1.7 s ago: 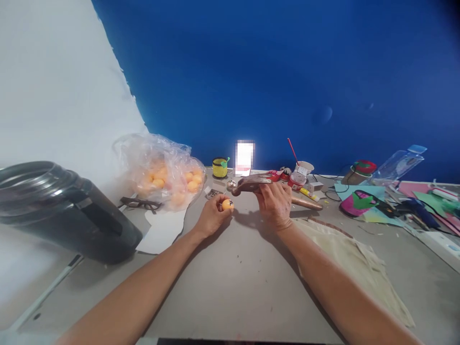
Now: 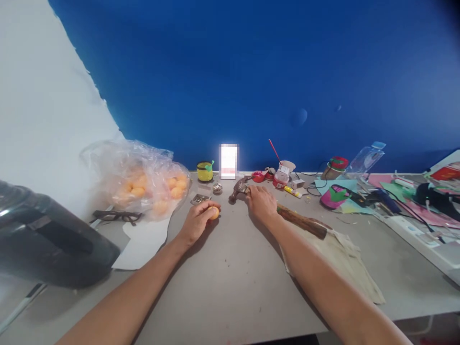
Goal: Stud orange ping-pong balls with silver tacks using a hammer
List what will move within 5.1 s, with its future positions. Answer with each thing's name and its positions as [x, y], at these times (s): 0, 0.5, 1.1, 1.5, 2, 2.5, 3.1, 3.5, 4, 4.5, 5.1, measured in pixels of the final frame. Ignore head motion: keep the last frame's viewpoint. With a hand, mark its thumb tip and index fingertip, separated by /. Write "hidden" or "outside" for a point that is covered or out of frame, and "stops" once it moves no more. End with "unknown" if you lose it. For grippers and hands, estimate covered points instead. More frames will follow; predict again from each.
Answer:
orange ping-pong ball with tacks: [214, 213] [217, 213] [221, 213] [223, 211] [220, 213] [197, 206] hidden hidden hidden [206, 209] [203, 212]
small open box of tacks: [200, 198] [200, 198] [200, 198] [200, 198] [200, 198] [206, 203] stops
left hand: [217, 209]/[221, 210] [216, 202]/[220, 204] [224, 208]/[225, 204] [219, 204]/[227, 202] [228, 210]/[226, 208] [207, 203]/[206, 204] [202, 209]/[207, 210] [204, 210]/[208, 214] [207, 210]/[210, 212] [209, 210]/[210, 212] [206, 209]/[207, 208]
right hand: [250, 198]/[249, 194] [226, 208]/[225, 200] [218, 219]/[220, 214] [217, 217]/[216, 208] [224, 217]/[221, 212] [228, 218]/[227, 216] [227, 219]/[226, 217] [226, 219]/[225, 217] [231, 205]/[229, 207] [281, 174]/[277, 181] [224, 185]/[226, 174]

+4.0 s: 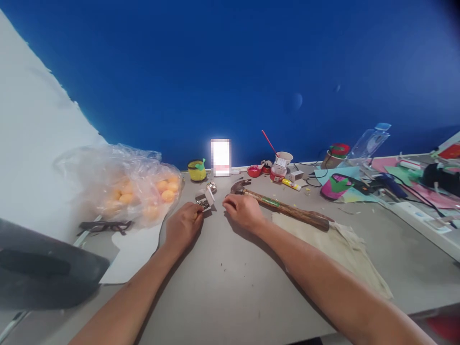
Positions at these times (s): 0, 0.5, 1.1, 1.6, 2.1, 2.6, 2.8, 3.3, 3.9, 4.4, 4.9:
small open box of tacks: [204, 201] [204, 201] [201, 202] [195, 201] [194, 200] [204, 206] [205, 208] [202, 206] [203, 205] stops
yellow cup with green decoration: [197, 171] [197, 171] [197, 171] [196, 171] [192, 172] [215, 191] stops
right hand: [226, 205]/[224, 207] [277, 167]/[274, 175] [217, 185]/[219, 172] [192, 178]/[200, 168] [191, 182]/[191, 161] [222, 196]/[213, 179] [226, 196]/[213, 180] [226, 193]/[210, 182] stops

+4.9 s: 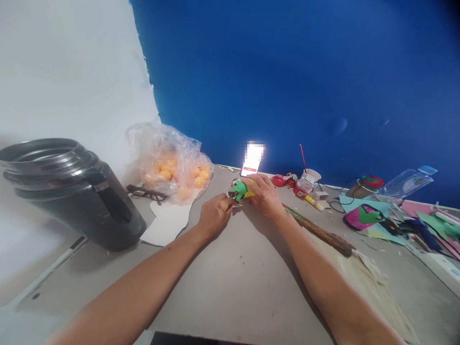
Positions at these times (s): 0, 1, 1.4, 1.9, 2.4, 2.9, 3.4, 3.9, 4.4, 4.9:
orange ping-pong ball with tacks: hidden [229, 207] [229, 207] [228, 207] [225, 204] [222, 200] [218, 197] [227, 203] [232, 213] [231, 215]
small open box of tacks: [233, 196] [230, 196] [226, 196] [230, 197] [242, 199] [239, 198] [241, 194] [247, 189] [241, 189] [241, 189]
yellow cup with green decoration: [243, 190] [244, 166] [223, 163] [225, 168] stops
silver tack: hidden hidden hidden hidden hidden hidden hidden [234, 200] [246, 193] [253, 194]
left hand: [231, 205]/[232, 209] [230, 207]/[233, 207] [230, 206]/[233, 207] [231, 207]/[233, 209] [233, 201]/[234, 205] [229, 203]/[227, 208] [227, 197]/[227, 201] [238, 195]/[232, 202] [243, 198]/[239, 213] [244, 200]/[240, 200]
right hand: [251, 193]/[240, 180] [240, 170]/[244, 162] [219, 166]/[224, 160] [244, 182]/[245, 183] [241, 207]/[243, 207] [233, 207]/[234, 211] [232, 204]/[233, 206] [235, 199]/[235, 194] [245, 192]/[246, 195] [254, 188]/[254, 193]

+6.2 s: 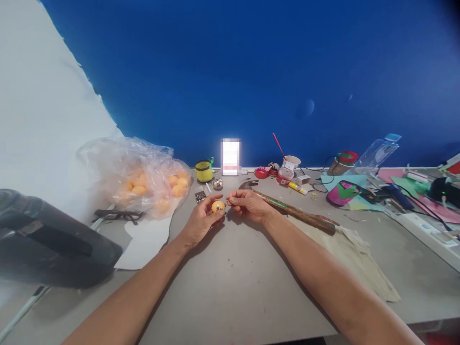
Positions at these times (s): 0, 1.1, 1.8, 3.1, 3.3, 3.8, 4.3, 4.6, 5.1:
silver tack: [228, 199] [226, 202] [223, 207] [223, 206] [221, 207] [222, 208] [222, 208] [223, 206] hidden
left hand: [228, 210]/[224, 198] [228, 209]/[223, 201] [227, 213]/[224, 204] [227, 214]/[220, 205] [225, 213]/[218, 205] [228, 214]/[220, 207] [228, 215]/[220, 206] [230, 214]/[222, 206] [227, 213]/[224, 201]
right hand: [228, 201]/[228, 201] [227, 205]/[227, 204] [224, 208]/[225, 208] [222, 209]/[224, 209] [222, 208]/[223, 210] [221, 208]/[224, 210] [219, 208]/[225, 208] [221, 207]/[224, 206] [236, 194]/[236, 195]

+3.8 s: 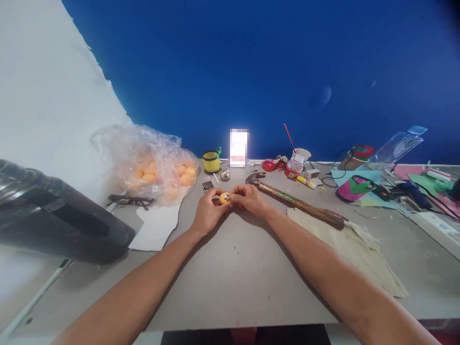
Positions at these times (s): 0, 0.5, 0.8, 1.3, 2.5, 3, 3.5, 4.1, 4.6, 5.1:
wooden-handled claw hammer: [293, 201] [293, 201] [293, 201] [293, 201] [277, 188] [272, 188] [271, 184] [269, 184] [270, 183] [269, 188]
right hand: [228, 197]/[230, 200] [226, 197]/[232, 198] [228, 197]/[231, 195] [242, 184]/[243, 186] [248, 178]/[250, 174] [241, 180]/[241, 176] [241, 178]/[243, 172] [236, 180]/[240, 176] stops

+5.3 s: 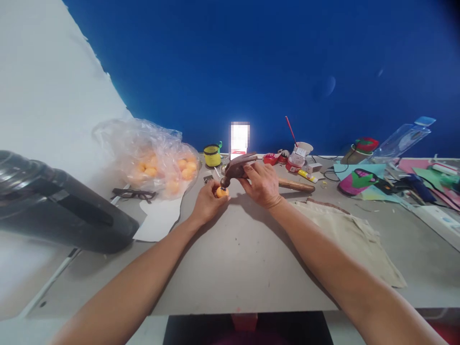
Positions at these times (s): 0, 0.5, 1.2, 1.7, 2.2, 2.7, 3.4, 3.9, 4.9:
wooden-handled claw hammer: [269, 179] [271, 178] [287, 192] [288, 195] stops
orange ping-pong ball with tacks: [221, 192] [222, 192] [222, 190] [222, 195] [220, 201] hidden hidden hidden [219, 197]
left hand: [228, 197]/[222, 192] [228, 197]/[222, 190] [227, 196]/[225, 186] [228, 196]/[229, 195] [223, 190]/[222, 202] [231, 203]/[230, 210] [233, 204]/[234, 210] [231, 203]/[229, 210] [233, 194]/[228, 203]
right hand: [237, 175]/[240, 168] [238, 175]/[242, 166] [250, 181]/[253, 173] [250, 179]/[253, 174] [247, 179]/[246, 180] [222, 169]/[223, 171] [209, 177]/[208, 175] [208, 173]/[207, 175] [232, 197]/[232, 198]

